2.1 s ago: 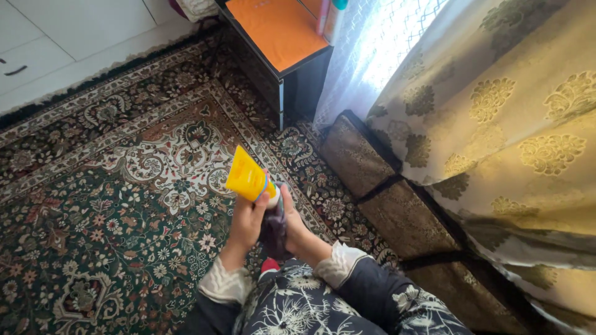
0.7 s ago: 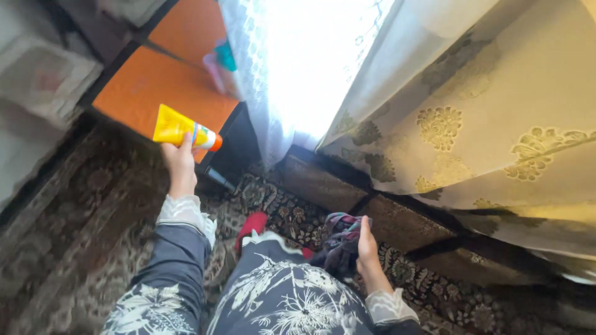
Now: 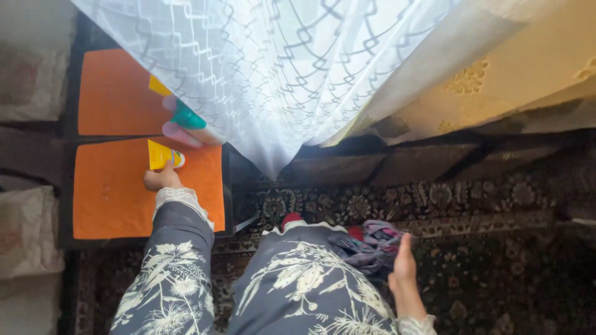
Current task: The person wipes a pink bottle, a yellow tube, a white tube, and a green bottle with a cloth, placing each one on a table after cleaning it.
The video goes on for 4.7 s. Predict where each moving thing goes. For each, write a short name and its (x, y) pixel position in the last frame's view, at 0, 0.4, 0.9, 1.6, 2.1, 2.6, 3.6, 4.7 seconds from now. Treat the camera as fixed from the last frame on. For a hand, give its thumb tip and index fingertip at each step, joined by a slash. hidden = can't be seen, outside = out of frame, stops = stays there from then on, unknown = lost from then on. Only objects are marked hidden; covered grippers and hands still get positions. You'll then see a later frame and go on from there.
yellow tube with orange cap: (164, 155) (155, 135) (153, 133) hidden hidden hidden hidden hidden
dark purple patterned cloth: (371, 247) (378, 255) (375, 252) (402, 261) (533, 307) outside outside outside
left hand: (168, 155)/(159, 161) (169, 134)/(158, 139) (173, 133)/(154, 131) (349, 178)/(342, 152) (566, 245)/(586, 223) outside outside outside
right hand: (409, 238)/(392, 239) (422, 249)/(405, 242) (418, 246)/(403, 240) (450, 262)/(432, 251) (570, 312)/(560, 300) outside outside outside

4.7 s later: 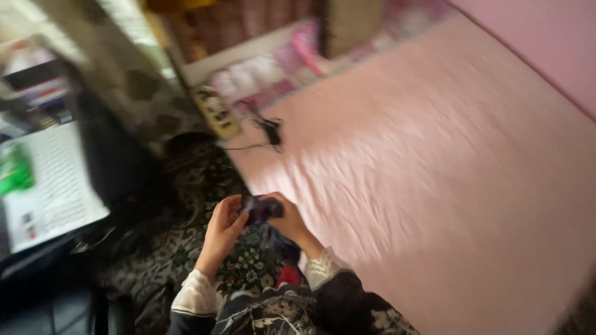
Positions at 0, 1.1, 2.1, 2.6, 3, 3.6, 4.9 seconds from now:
dark purple patterned cloth: (266, 218) (270, 112) (271, 129) (231, 95) (165, 172) outside outside
white tube with floral print: hidden outside outside (106, 108) (153, 179) outside outside
left hand: (246, 212)/(239, 195) outside outside (56, 92)/(65, 72) (140, 189)/(144, 162) outside outside
right hand: (266, 220)/(261, 200) (272, 109)/(280, 93) (273, 120)/(272, 109) (230, 79)/(220, 66) (191, 211)/(150, 190) outside outside

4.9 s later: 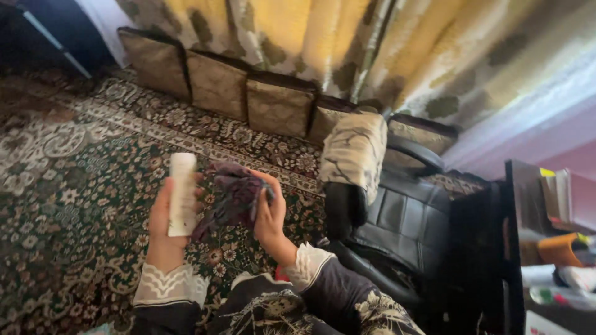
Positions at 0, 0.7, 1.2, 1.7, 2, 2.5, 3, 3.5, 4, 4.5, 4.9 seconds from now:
dark purple patterned cloth: (233, 198) (175, 237) (128, 252) (134, 173) (90, 125) (73, 114) (17, 73) outside (43, 70) (43, 59) (20, 18)
white tube with floral print: (183, 195) (149, 235) (88, 213) (49, 180) (85, 129) (90, 116) (60, 92) (12, 67) (10, 56) (28, 60) (34, 60)
left hand: (171, 182)/(191, 174) (136, 220)/(164, 236) (101, 211)/(120, 207) (30, 165)/(60, 162) (62, 134)/(88, 120) (63, 114)/(90, 104) (35, 92)/(67, 89) outside/(20, 62) (6, 46)/(17, 44) (29, 79)/(33, 71) (40, 62)/(38, 60)
right hand: (261, 185)/(253, 171) (175, 239)/(163, 213) (128, 260)/(116, 231) (146, 174)/(140, 145) (103, 159)/(82, 131) (73, 124)/(71, 113) (14, 86)/(10, 74) outside (33, 69)/(39, 63) (44, 52)/(54, 45) (8, 29)/(22, 2)

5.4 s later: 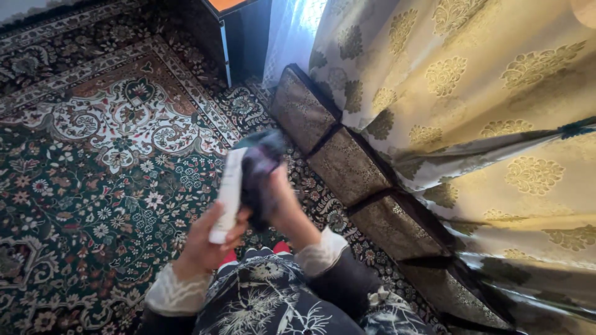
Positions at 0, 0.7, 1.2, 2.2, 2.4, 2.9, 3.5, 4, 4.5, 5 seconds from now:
dark purple patterned cloth: (259, 172) (277, 170) (232, 154) (208, 154) (225, 121) (231, 134) (238, 165) (247, 166) (246, 159) (192, 143)
white tube with floral print: (229, 194) (247, 190) (223, 199) (209, 153) (217, 166) (207, 148) (228, 201) (229, 196) (200, 172) (200, 187)
left hand: (217, 204)/(238, 199) (258, 216)/(235, 195) (233, 206)/(212, 184) (217, 179)/(201, 159) (228, 183)/(200, 150) (219, 173)/(193, 149) (217, 200)/(237, 197) (238, 210)/(242, 204) (177, 174)/(200, 166) (181, 162)/(202, 165)
right hand: (273, 166)/(267, 152) (273, 163)/(272, 155) (234, 173)/(233, 146) (209, 172)/(208, 150) (222, 126)/(228, 109) (225, 135)/(247, 110) (234, 171)/(230, 151) (236, 158)/(233, 151) (236, 161)/(250, 137) (192, 158)/(187, 134)

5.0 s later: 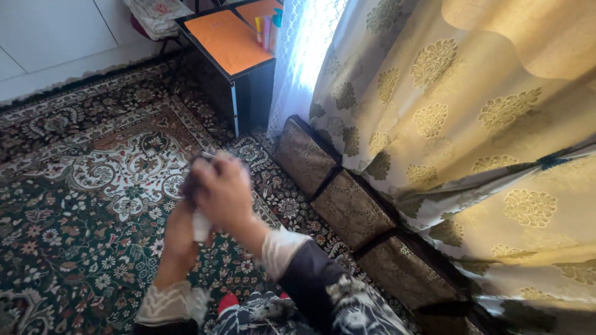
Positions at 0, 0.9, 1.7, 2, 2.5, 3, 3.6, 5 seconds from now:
dark purple patterned cloth: (196, 179) (210, 187) (200, 212) (197, 225) (201, 226) (223, 255) (216, 273) (246, 192)
white tube with floral print: (201, 220) (208, 230) (198, 228) (146, 195) (161, 204) (176, 218) (167, 227) (224, 229)
left hand: (185, 197)/(204, 199) (191, 219)/(213, 222) (171, 220)/(198, 219) (156, 218)/(144, 203) (183, 221)/(158, 205) (212, 235)/(182, 209) (201, 242)/(191, 228) (231, 256)/(216, 225)
right hand: (194, 192)/(191, 171) (204, 187)/(213, 175) (190, 216)/(194, 200) (196, 234)/(192, 207) (198, 237)/(198, 213) (219, 220)/(195, 218) (210, 238)/(192, 246) (235, 201)/(244, 188)

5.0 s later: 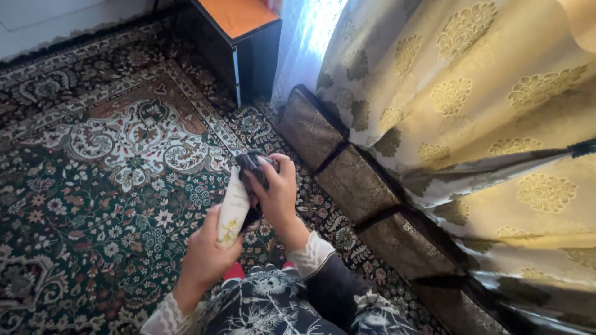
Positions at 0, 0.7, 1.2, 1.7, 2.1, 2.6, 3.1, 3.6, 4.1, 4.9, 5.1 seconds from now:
dark purple patterned cloth: (255, 171) (231, 189) (254, 174) (272, 183) (283, 183) (240, 189) (239, 187) (243, 207) (225, 217) (209, 168) (205, 142)
white tube with floral print: (233, 208) (220, 219) (224, 205) (257, 204) (239, 214) (237, 226) (228, 224) (230, 210) (223, 201) (188, 200) (195, 182)
left hand: (240, 236)/(225, 204) (227, 240)/(214, 208) (233, 232)/(215, 203) (259, 237)/(247, 209) (245, 242)/(229, 218) (248, 241)/(230, 217) (237, 241)/(220, 214) (231, 239)/(218, 208) (221, 241)/(210, 215) (197, 214)/(186, 181) (208, 196)/(191, 177)
right hand: (243, 181)/(253, 167) (221, 194)/(229, 181) (251, 173)/(259, 163) (253, 191)/(259, 179) (282, 176)/(288, 167) (239, 204)/(237, 184) (238, 206)/(236, 188) (238, 235)/(234, 220) (220, 247)/(209, 228) (197, 181)/(219, 152) (199, 161)/(212, 133)

